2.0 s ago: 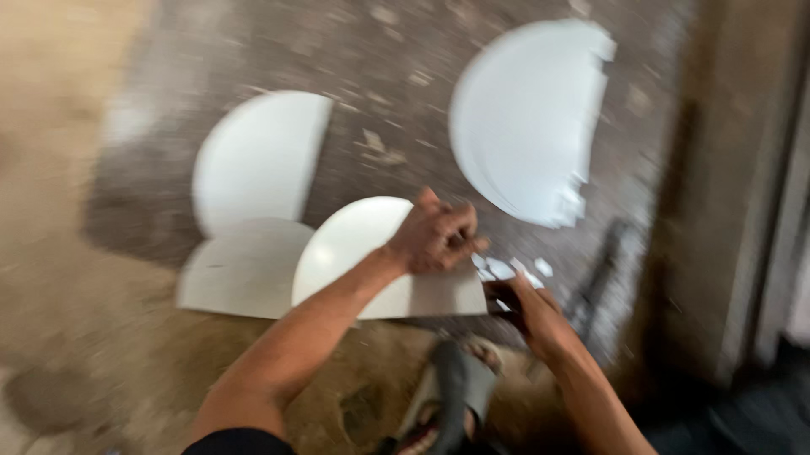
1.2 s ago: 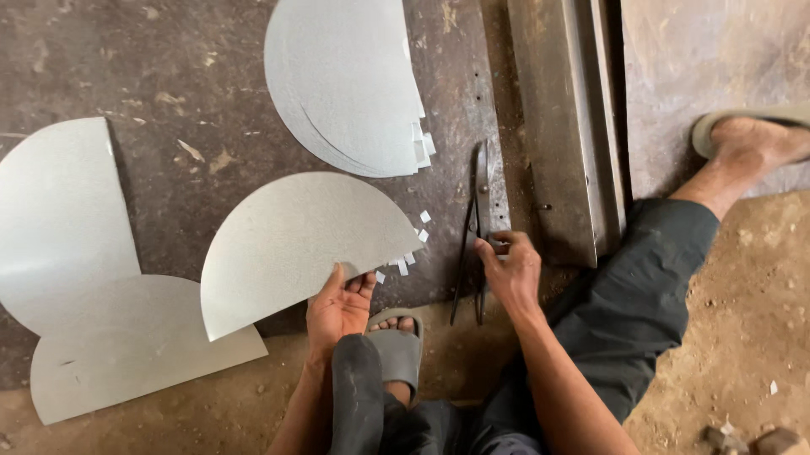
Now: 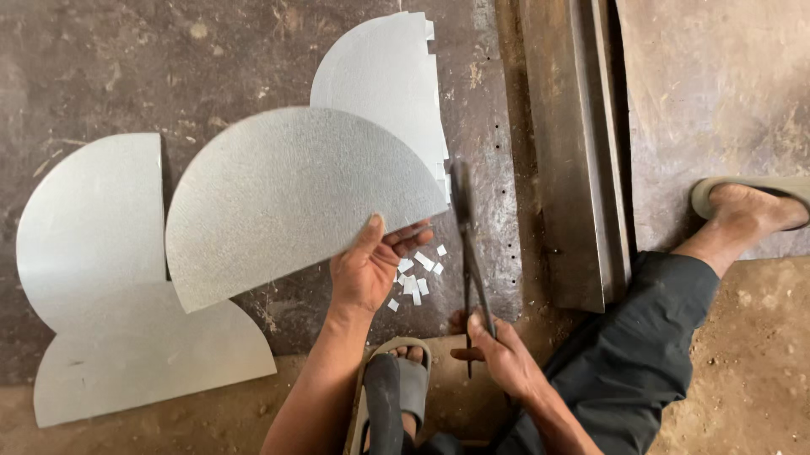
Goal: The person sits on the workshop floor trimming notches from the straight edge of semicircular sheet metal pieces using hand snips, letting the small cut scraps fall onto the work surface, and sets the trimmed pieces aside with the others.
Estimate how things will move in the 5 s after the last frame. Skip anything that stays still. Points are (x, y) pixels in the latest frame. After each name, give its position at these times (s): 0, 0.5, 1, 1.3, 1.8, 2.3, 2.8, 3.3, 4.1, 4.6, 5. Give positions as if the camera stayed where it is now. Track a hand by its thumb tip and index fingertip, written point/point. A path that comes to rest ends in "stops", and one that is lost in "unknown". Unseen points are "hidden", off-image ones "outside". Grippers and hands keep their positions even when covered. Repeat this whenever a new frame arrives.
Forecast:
semicircular sheet metal piece: (299, 196) (305, 194) (303, 197) (306, 194) (332, 70) (393, 100) (417, 116) (420, 113) (257, 109) (260, 195) (290, 203)
long-handled metal hand snips: (470, 259) (456, 268) (459, 270) (459, 272) (449, 287) (452, 303) (446, 306) (450, 304) (451, 311) (451, 286) (476, 285)
left hand: (375, 219)/(394, 209) (385, 219)/(409, 214) (389, 223)/(412, 215) (390, 222)/(414, 210) (332, 132)/(331, 167) (366, 145)/(372, 166) (390, 160)/(396, 164) (395, 160)/(401, 171) (327, 201)/(341, 202) (364, 212)/(369, 189) (378, 227)/(387, 211)
right hand: (472, 313)/(455, 319) (458, 334)/(442, 322) (459, 334)/(459, 349) (459, 342)/(445, 340) (468, 354)/(450, 337) (470, 367)/(453, 351) (468, 371)/(454, 343) (472, 366)/(483, 375) (476, 379)/(457, 348) (467, 362)/(457, 337) (480, 318)/(460, 326)

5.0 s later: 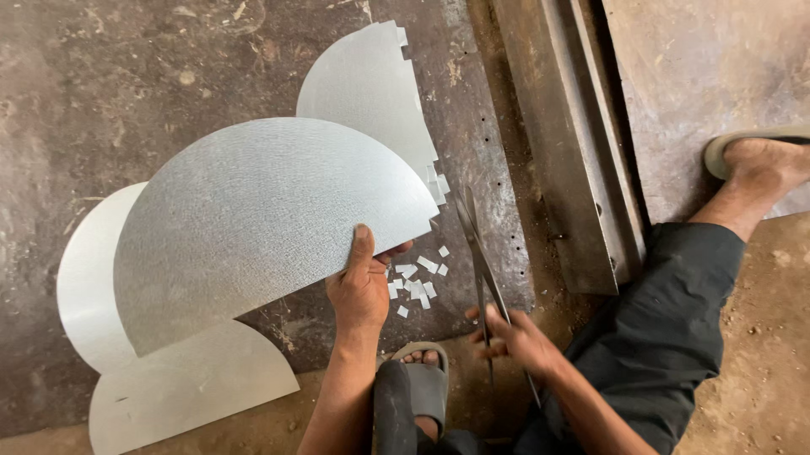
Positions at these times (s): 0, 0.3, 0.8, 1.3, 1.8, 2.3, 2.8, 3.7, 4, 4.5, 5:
semicircular sheet metal piece: (266, 221) (296, 229) (312, 233) (315, 233) (296, 253) (321, 246) (309, 212) (340, 182) (337, 182) (340, 184) (309, 190)
long-handled metal hand snips: (485, 276) (484, 262) (484, 258) (484, 258) (484, 258) (489, 273) (510, 251) (451, 278) (451, 277) (453, 276) (458, 284)
left hand: (362, 232)/(371, 215) (382, 257)/(394, 245) (390, 268)/(406, 258) (387, 269)/(396, 270) (352, 271)/(352, 252) (367, 273)/(375, 264) (374, 241)/(378, 229) (407, 232)/(407, 235) (404, 229)/(405, 234) (402, 229)/(405, 230) (374, 234)/(397, 227)
right hand: (492, 309)/(475, 320) (498, 284)/(493, 274) (467, 269)/(466, 272) (455, 293)/(457, 299) (493, 308)/(517, 295) (487, 313)/(499, 321) (491, 310)/(488, 336) (470, 346)/(453, 328) (471, 339)/(452, 325) (464, 344)/(486, 366) (475, 347)/(457, 331)

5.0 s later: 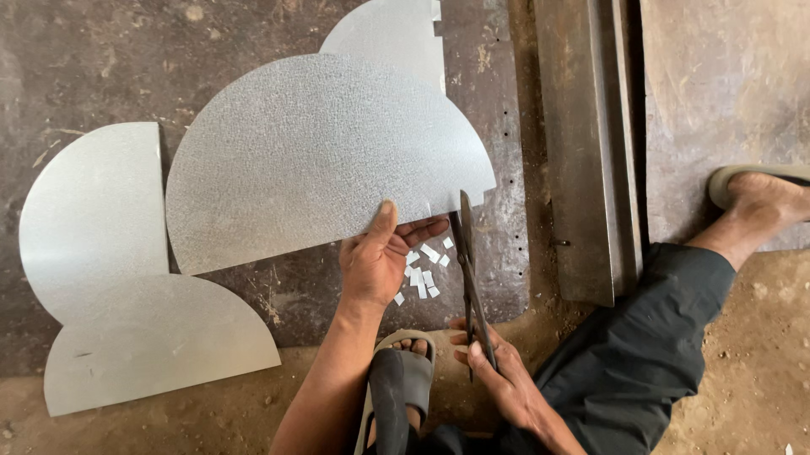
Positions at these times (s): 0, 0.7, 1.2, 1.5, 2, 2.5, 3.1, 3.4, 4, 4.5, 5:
semicircular sheet metal piece: (324, 158) (340, 163) (342, 164) (331, 172) (365, 130) (400, 139) (383, 133) (330, 148) (334, 177) (369, 216) (363, 235)
long-handled metal hand snips: (470, 278) (475, 272) (469, 275) (457, 274) (458, 314) (454, 319) (452, 312) (445, 308) (491, 277) (496, 270) (496, 270)
left hand: (387, 214)/(410, 210) (395, 218)/(423, 219) (383, 209)/(396, 199) (349, 208)/(372, 208) (351, 171)/(329, 137) (377, 172)/(358, 137) (378, 172)/(341, 132) (361, 189)/(337, 170) (350, 203)/(327, 179) (373, 233)/(371, 222) (371, 249)/(366, 234)
right hand: (469, 341)/(452, 323) (469, 339)/(473, 347) (469, 341)/(454, 325) (456, 342)/(456, 345) (490, 381)/(494, 367) (489, 384)/(488, 362) (490, 375)/(475, 374) (473, 372)/(487, 362) (486, 311)/(469, 320) (478, 250)/(486, 247) (462, 253)/(507, 262)

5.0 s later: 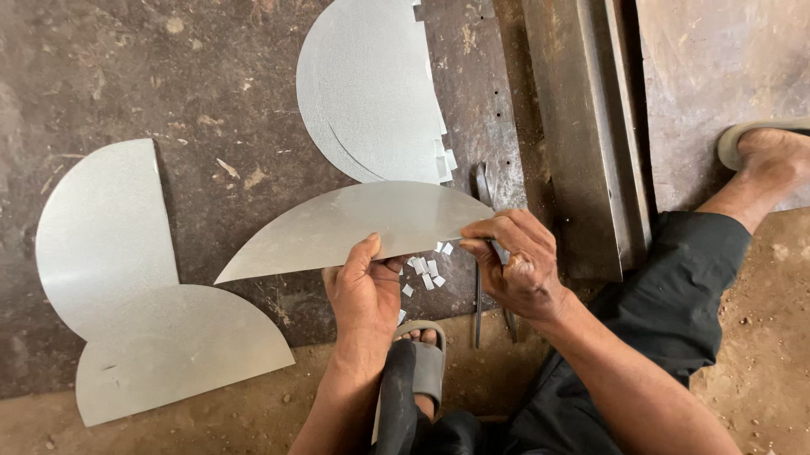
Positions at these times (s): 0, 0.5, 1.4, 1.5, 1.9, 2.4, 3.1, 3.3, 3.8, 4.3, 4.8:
semicircular sheet metal piece: (361, 227) (426, 231) (320, 225) (307, 232) (308, 221) (297, 173) (293, 171) (290, 174) (298, 172) (373, 70) (405, 88)
long-handled metal hand snips: (489, 250) (489, 250) (489, 250) (489, 250) (501, 245) (494, 235) (467, 251) (470, 248) (465, 254) (442, 287) (437, 295)
left hand: (370, 241)/(363, 226) (371, 222)/(396, 205) (386, 261)/(390, 238) (387, 261)/(393, 240) (387, 252)/(402, 235) (384, 202)/(400, 178) (382, 211)/(406, 217) (385, 209)/(409, 221) (360, 197)/(367, 169) (349, 132)/(364, 150) (361, 142)/(372, 169)
right hand: (458, 236)/(497, 240) (499, 263)/(479, 266) (472, 304)/(502, 292) (473, 299)/(505, 287) (486, 287)/(482, 285) (491, 295)/(475, 301) (477, 316)/(455, 305) (476, 312)/(463, 317) (477, 323)/(458, 312) (477, 346)/(461, 329) (476, 354)/(461, 334)

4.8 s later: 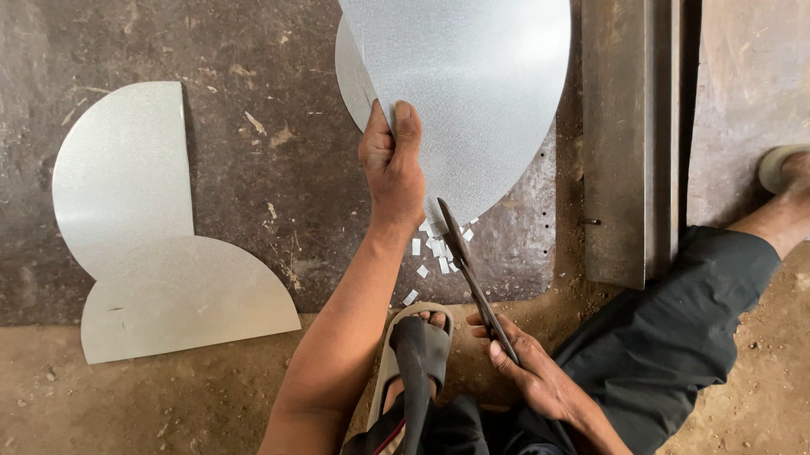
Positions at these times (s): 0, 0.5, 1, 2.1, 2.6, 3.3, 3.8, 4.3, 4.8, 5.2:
semicircular sheet metal piece: (462, 57) (457, 64) (456, 65) (355, 98) (402, 124) (402, 119) (402, 121) (380, 125) (380, 123) (373, 125)
long-handled metal hand snips: (471, 278) (468, 279) (468, 278) (493, 252) stops
left hand: (407, 110)/(412, 141) (404, 111)/(411, 140) (408, 116)/(415, 146) (426, 160)/(436, 145) (439, 193)/(442, 203) (441, 195)/(448, 198) (450, 190)/(453, 198) (420, 184)/(453, 188) (418, 189)/(450, 195) (402, 180)/(422, 159)
right hand: (487, 343)/(472, 321) (486, 344)/(477, 321) (486, 346)/(486, 336) (496, 328)/(477, 298) (496, 323)/(480, 291) (489, 320)/(497, 333) (484, 323)/(493, 331) (500, 317)/(482, 297) (496, 321)/(493, 320) (492, 322)/(487, 323)

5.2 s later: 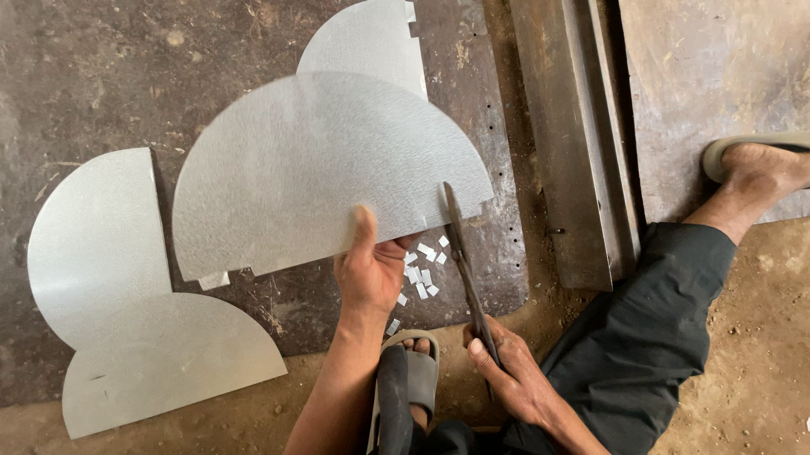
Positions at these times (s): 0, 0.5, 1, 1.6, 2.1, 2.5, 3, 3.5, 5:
semicircular sheet metal piece: (329, 171) (321, 179) (359, 140) (377, 148) (336, 148) (317, 186) (324, 198) (351, 218) (329, 218)
long-handled metal hand snips: (466, 272) (451, 275) (459, 318) (451, 327) (441, 321) (436, 293) (488, 251) stops
left hand: (362, 218)/(380, 195) (328, 211)/(345, 209) (361, 192)/(338, 152) (372, 200)/(352, 163) (369, 206)/(350, 184) (338, 210)/(315, 197) (355, 221)/(359, 199) (385, 246)/(388, 230) (376, 247)/(378, 236)
right hand: (469, 341)/(466, 343) (457, 348)/(463, 354) (502, 383)/(505, 366) (499, 389)/(511, 388) (483, 372)/(472, 358) (459, 353)/(479, 336) (491, 284)/(507, 272) (453, 249)/(453, 249) (453, 268)/(455, 262)

